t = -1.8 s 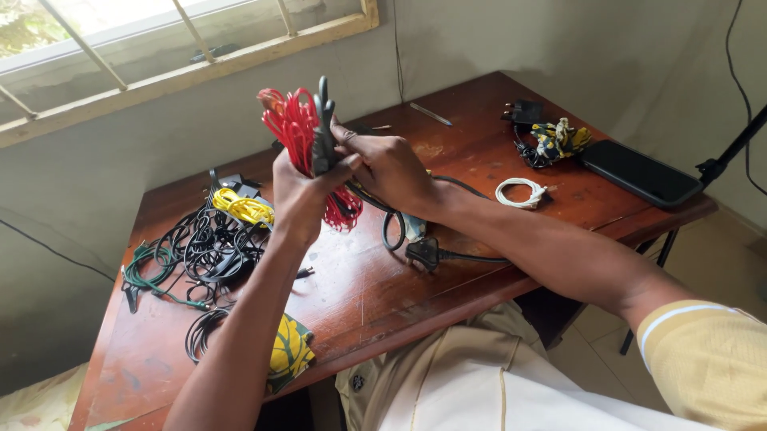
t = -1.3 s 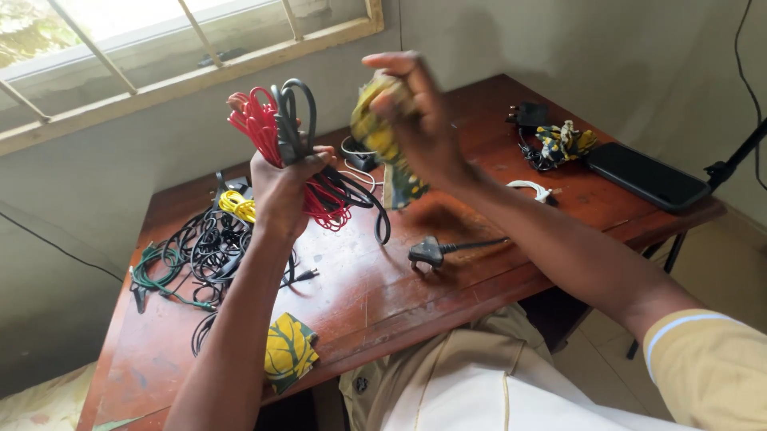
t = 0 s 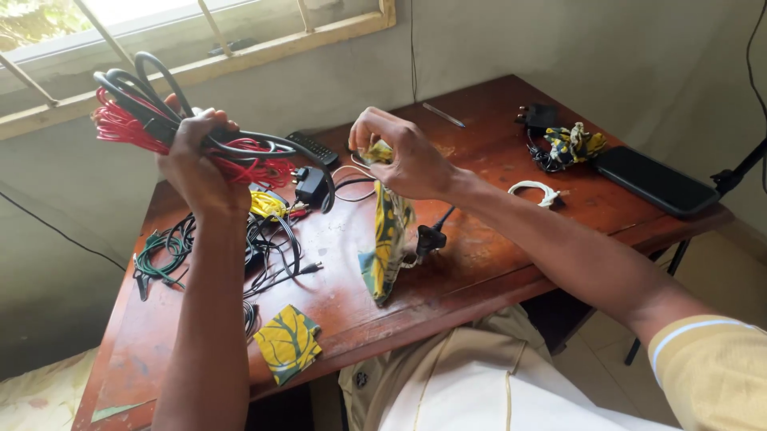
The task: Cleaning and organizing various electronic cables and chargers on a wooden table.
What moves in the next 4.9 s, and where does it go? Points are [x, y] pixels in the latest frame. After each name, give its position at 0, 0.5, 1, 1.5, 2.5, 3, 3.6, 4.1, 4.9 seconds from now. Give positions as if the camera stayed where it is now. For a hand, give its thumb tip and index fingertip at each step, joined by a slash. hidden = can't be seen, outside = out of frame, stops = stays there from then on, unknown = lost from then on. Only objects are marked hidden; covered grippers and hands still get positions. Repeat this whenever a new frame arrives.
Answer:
bundle of red and black cables: [192, 134] [239, 141] [309, 158] [338, 162] [300, 148] [344, 166] [332, 166] [331, 160] [344, 164]
yellow and green patterned rag: [387, 227] [389, 254] [389, 224] [417, 239] [409, 240] [380, 136] [425, 141] [405, 168] [404, 179]
left hand: [202, 119]/[176, 94] [246, 129]/[240, 80] [324, 160]/[332, 116] [357, 173]/[361, 147] [320, 143]/[306, 133] [364, 173]/[354, 141] [354, 180]/[351, 146] [358, 165]/[346, 130] [368, 167]/[364, 144]
right hand: [369, 161]/[368, 144] [336, 202]/[326, 200] [359, 144]/[364, 139] [359, 160]/[370, 156] [338, 188]/[347, 166] [379, 98]/[368, 109] [384, 108]/[378, 84] [371, 119]/[374, 106] [350, 139]/[367, 123]

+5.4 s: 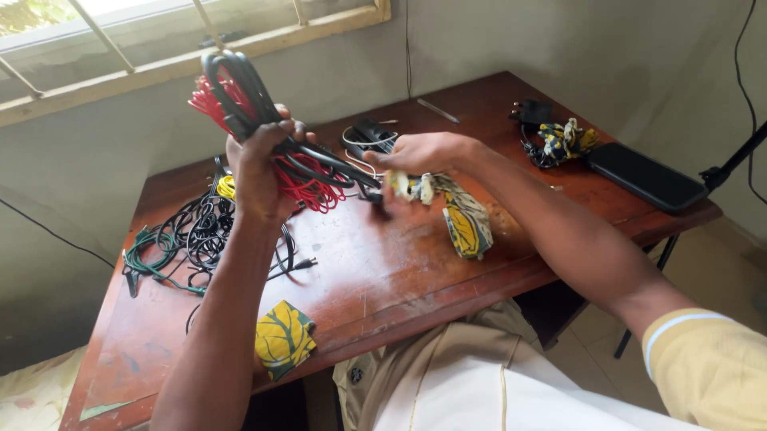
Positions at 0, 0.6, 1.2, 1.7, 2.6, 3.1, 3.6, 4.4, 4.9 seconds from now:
bundle of red and black cables: [268, 134] [305, 148] [329, 153] [348, 136] [373, 144] [372, 142] stops
yellow and green patterned rag: [455, 208] [399, 213] [406, 228] [405, 228] [413, 218] [413, 214] stops
left hand: [282, 124]/[283, 110] [327, 142]/[328, 135] [358, 157]/[344, 126] [367, 154]/[325, 107] [339, 127]/[336, 115] [363, 157]/[351, 120] [338, 131]/[336, 128] [344, 136]/[344, 124] [335, 129]/[315, 120]
right hand: [363, 158]/[388, 201] [363, 143]/[369, 124] [359, 150]/[359, 145] [349, 177]/[338, 155] [374, 134]/[348, 135] [377, 139]/[367, 135] [359, 162]/[359, 127] [363, 164]/[365, 140] [358, 168]/[358, 118]

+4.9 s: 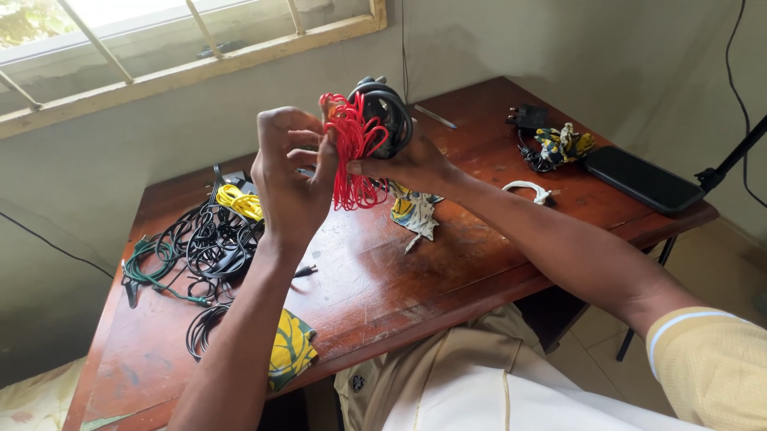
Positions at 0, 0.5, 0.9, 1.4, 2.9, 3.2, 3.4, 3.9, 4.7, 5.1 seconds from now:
left hand: [330, 132]/[310, 123] [354, 139]/[336, 120] [332, 132]/[322, 117] [344, 136]/[332, 127] [347, 148]/[334, 138] [343, 137]/[343, 123] [352, 137]/[341, 130] [349, 141]/[335, 137] [344, 143]/[331, 146] [342, 139]/[331, 147]
right hand: [354, 171]/[352, 121] [364, 159]/[362, 118] [356, 160]/[357, 119] [358, 157]/[357, 129] [367, 163]/[366, 132] [368, 157]/[368, 132] [370, 165]/[367, 128] [365, 169]/[361, 122] [369, 164]/[365, 140] [365, 165]/[364, 132]

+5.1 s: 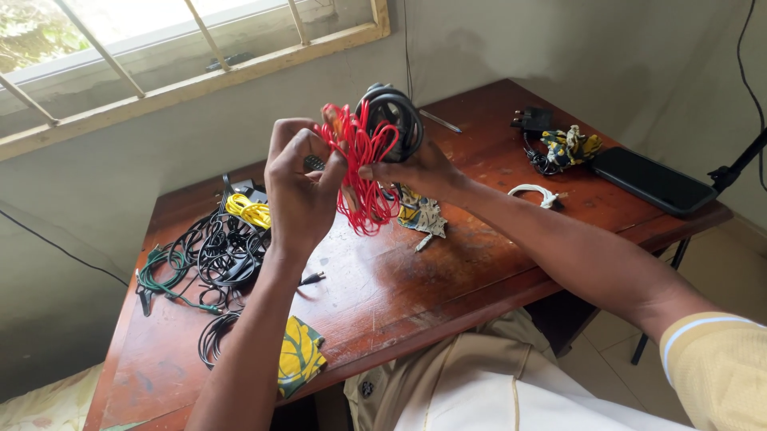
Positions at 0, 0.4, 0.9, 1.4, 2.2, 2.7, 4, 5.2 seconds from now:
left hand: [344, 148]/[333, 156] [347, 146]/[353, 137] [344, 150]/[336, 165] [325, 148]/[336, 131] [346, 153]/[347, 127] [349, 151]/[322, 129] [356, 150]/[343, 126] [342, 142]/[345, 124]
right hand: [367, 172]/[366, 140] [375, 159]/[374, 140] [374, 162]/[374, 136] [371, 156]/[378, 144] [371, 149]/[375, 144] [371, 156]/[375, 142] [373, 152]/[380, 144] [371, 169]/[370, 150]

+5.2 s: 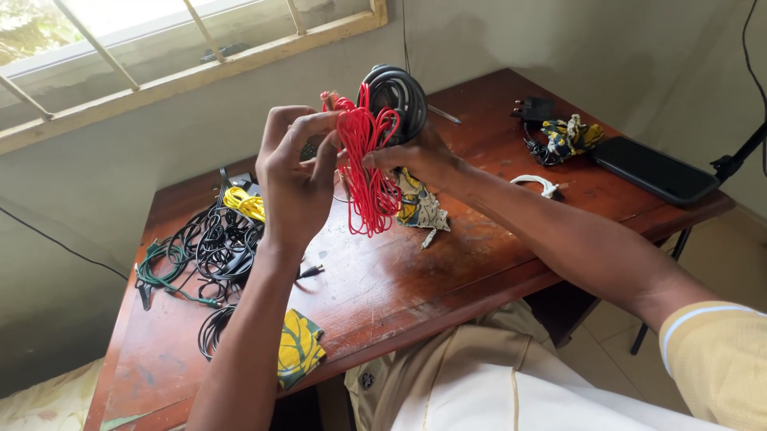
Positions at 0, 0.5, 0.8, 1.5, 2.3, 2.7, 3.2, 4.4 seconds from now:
bundle of red and black cables: [375, 144] [371, 151] [372, 143] [374, 142] [363, 151] [357, 157] [369, 145] [374, 130]
left hand: [338, 133]/[340, 115] [346, 144]/[324, 159] [336, 139]/[319, 165] [344, 140]/[318, 165] [338, 185]/[323, 138] [350, 197]/[354, 174] [347, 158]/[324, 131] [354, 148]/[347, 152]
right hand: [369, 161]/[368, 141] [374, 167]/[372, 152] [377, 155]/[380, 150] [376, 149]/[371, 142] [366, 169]/[355, 123] [364, 190]/[352, 141] [367, 166]/[357, 128] [363, 155]/[361, 122]

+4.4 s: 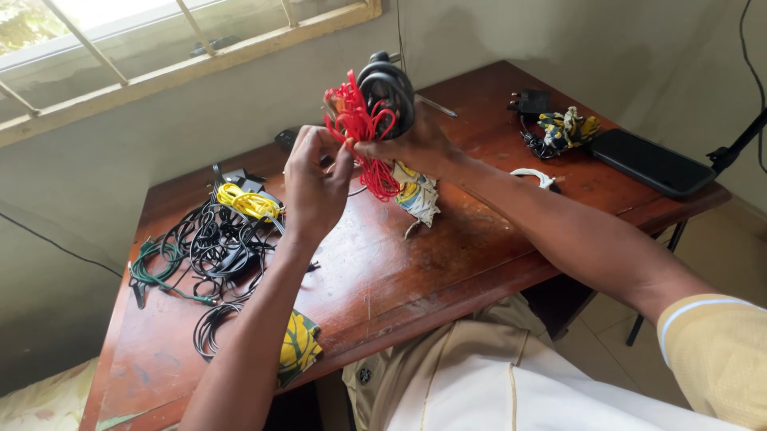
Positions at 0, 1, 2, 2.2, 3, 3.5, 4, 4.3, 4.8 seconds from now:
bundle of red and black cables: [370, 125] [366, 141] [428, 69] [402, 94] [360, 154] [343, 154] [263, 143] [267, 141] [314, 149]
yellow and green patterned rag: [416, 194] [415, 202] [441, 158] [431, 168] [422, 202] [426, 199] [411, 179] [361, 224] [394, 183]
left hand: [350, 144]/[343, 148] [296, 128]/[315, 133] [213, 118]/[227, 126] [249, 119]/[270, 121] [365, 178]/[364, 138] [377, 177]/[364, 164] [278, 127]/[275, 128] [277, 124]/[277, 134] [352, 158]/[332, 160]
right hand: [359, 150]/[358, 117] [351, 169]/[332, 117] [420, 64]/[412, 65] [393, 88]/[393, 92] [347, 169]/[349, 154] [360, 147]/[362, 146] [356, 218]/[324, 193] [339, 210]/[329, 209] [382, 88]/[372, 107]

